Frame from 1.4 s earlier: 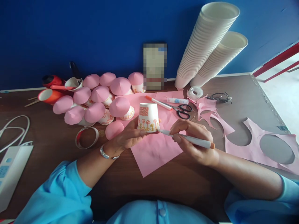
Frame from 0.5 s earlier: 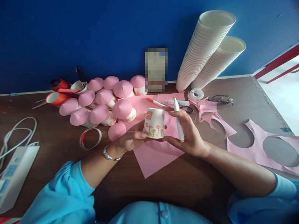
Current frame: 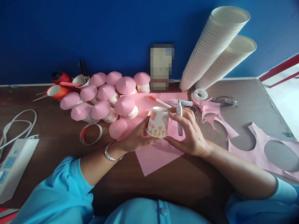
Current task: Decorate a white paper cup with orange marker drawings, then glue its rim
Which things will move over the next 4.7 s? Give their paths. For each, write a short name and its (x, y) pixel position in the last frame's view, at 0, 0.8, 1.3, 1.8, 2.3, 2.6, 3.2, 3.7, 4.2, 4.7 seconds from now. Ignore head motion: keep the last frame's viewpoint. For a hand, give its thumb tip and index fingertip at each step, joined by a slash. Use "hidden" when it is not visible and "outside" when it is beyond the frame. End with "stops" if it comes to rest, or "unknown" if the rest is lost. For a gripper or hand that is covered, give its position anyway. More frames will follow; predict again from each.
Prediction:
white paper cup with flower drawings: (158, 122) (152, 116) stops
white marker with orange end: (179, 118) (184, 148) (182, 149) (181, 148) (182, 149) (184, 149) (185, 146) (184, 147) (187, 145) (185, 144)
left hand: (162, 142)/(165, 115) (157, 129)/(158, 115) (156, 131)/(156, 116) (158, 131)/(157, 116) (158, 130)/(158, 114) (158, 131)/(158, 114) (158, 131)/(158, 116) stops
right hand: (164, 135)/(169, 115) (178, 154)/(163, 135) (173, 144)/(166, 140) (172, 142)/(165, 138) (171, 142)/(166, 140) (174, 143)/(168, 141) (174, 141)/(168, 139) (174, 142)/(168, 141) (177, 140)/(170, 137) (175, 139)/(169, 137)

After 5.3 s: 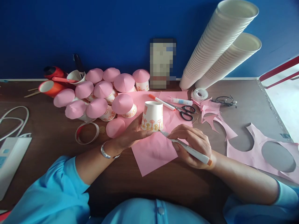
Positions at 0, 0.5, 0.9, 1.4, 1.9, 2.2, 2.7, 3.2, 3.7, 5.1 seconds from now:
white paper cup with flower drawings: (152, 116) (152, 116) (153, 116) (152, 116) (152, 117) (152, 117) (153, 117) (157, 122) (159, 121) (155, 118)
white marker with orange end: (186, 147) (189, 147) (186, 147) (189, 147) (189, 147) (189, 148) (185, 122) (181, 120) stops
left hand: (156, 131)/(157, 116) (156, 131)/(158, 116) (155, 132)/(158, 115) (156, 132)/(160, 118) (155, 132)/(159, 118) (156, 131)/(158, 116) (155, 136)/(159, 113) (157, 137)/(166, 119) (161, 140)/(163, 115) (154, 135)/(161, 115)
right hand: (175, 142)/(169, 141) (177, 141)/(171, 140) (175, 142)/(170, 141) (177, 140)/(171, 140) (177, 140)/(171, 140) (177, 142)/(170, 142) (167, 132)/(174, 114) (164, 136)/(172, 113) (162, 136)/(170, 113) (164, 132)/(171, 114)

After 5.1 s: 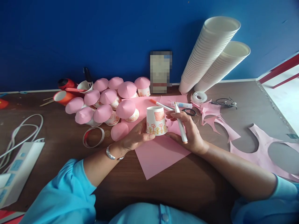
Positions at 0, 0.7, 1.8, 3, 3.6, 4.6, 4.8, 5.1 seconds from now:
white marker with orange end: (181, 123) (181, 128) (184, 129) (192, 133) (192, 130) (192, 126) (192, 124) (194, 127)
left hand: (155, 137)/(162, 118) (157, 133)/(162, 120) (158, 136)/(161, 124) (158, 134)/(160, 121) (158, 135)/(159, 121) (152, 128)/(159, 122) (153, 130)/(159, 123) (161, 136)/(160, 122)
right hand: (165, 134)/(171, 117) (166, 135)/(169, 121) (172, 134)/(168, 121) (178, 129)/(178, 124) (178, 127)/(178, 123) (177, 123)/(177, 121) (178, 120)/(178, 121) (177, 124)/(181, 126)

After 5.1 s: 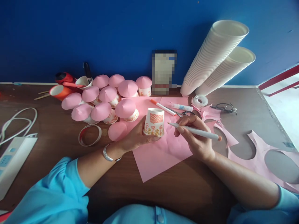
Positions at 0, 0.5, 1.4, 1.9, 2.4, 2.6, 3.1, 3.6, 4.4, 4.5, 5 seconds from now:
white marker with orange end: (195, 131) (198, 135) (187, 146) (190, 140) (191, 136) (191, 136) (190, 136) (190, 137) (189, 140) (189, 142) (184, 151)
left hand: (161, 138)/(160, 123) (155, 132)/(160, 123) (157, 133)/(159, 122) (157, 134)/(160, 126) (157, 134)/(161, 125) (158, 135)/(162, 126) (158, 135)/(162, 127) (157, 134)/(160, 124) (161, 141)/(160, 126) (162, 141)/(161, 125) (165, 141)/(162, 122)
right hand: (178, 127)/(182, 129) (178, 131)/(179, 132) (168, 140)/(168, 138) (172, 134)/(172, 133) (173, 130)/(173, 129) (173, 130)/(173, 130) (172, 131)/(172, 130) (173, 132)/(173, 131) (171, 135)/(171, 132) (170, 136)/(169, 134) (167, 141)/(165, 140)

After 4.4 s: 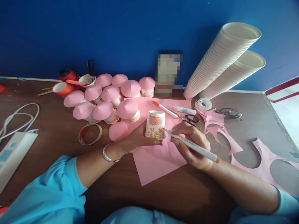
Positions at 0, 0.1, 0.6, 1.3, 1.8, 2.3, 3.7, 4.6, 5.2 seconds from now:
white marker with orange end: (192, 146) (192, 148) (187, 157) (185, 155) (185, 155) (184, 155) (185, 155) (195, 143) (196, 145)
left hand: (162, 144)/(162, 128) (163, 145)/(163, 127) (167, 145)/(164, 125) (166, 144)/(165, 121) (166, 144)/(165, 121) (168, 145)/(166, 122) (168, 145)/(166, 122) (154, 136)/(161, 125) (153, 134)/(161, 125)
right hand: (174, 139)/(173, 136) (173, 140)/(172, 138) (169, 145)/(167, 144) (169, 143)/(167, 142) (169, 144)/(166, 141) (168, 144)/(166, 142) (167, 143)/(167, 142) (177, 138)/(177, 135) (177, 140)/(176, 137)

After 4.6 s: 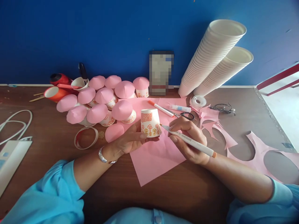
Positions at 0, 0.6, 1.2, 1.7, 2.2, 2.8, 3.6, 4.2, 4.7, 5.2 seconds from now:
white marker with orange end: (189, 141) (189, 143) (187, 143) (186, 148) (185, 148) stops
left hand: (149, 136)/(156, 124) (148, 134)/(156, 124) (153, 140)/(158, 131) (156, 143)/(159, 132) stops
right hand: (171, 136)/(171, 134) (171, 139)/(170, 136) (168, 138)/(168, 136) (167, 140)/(166, 139) (167, 141)/(166, 139) stops

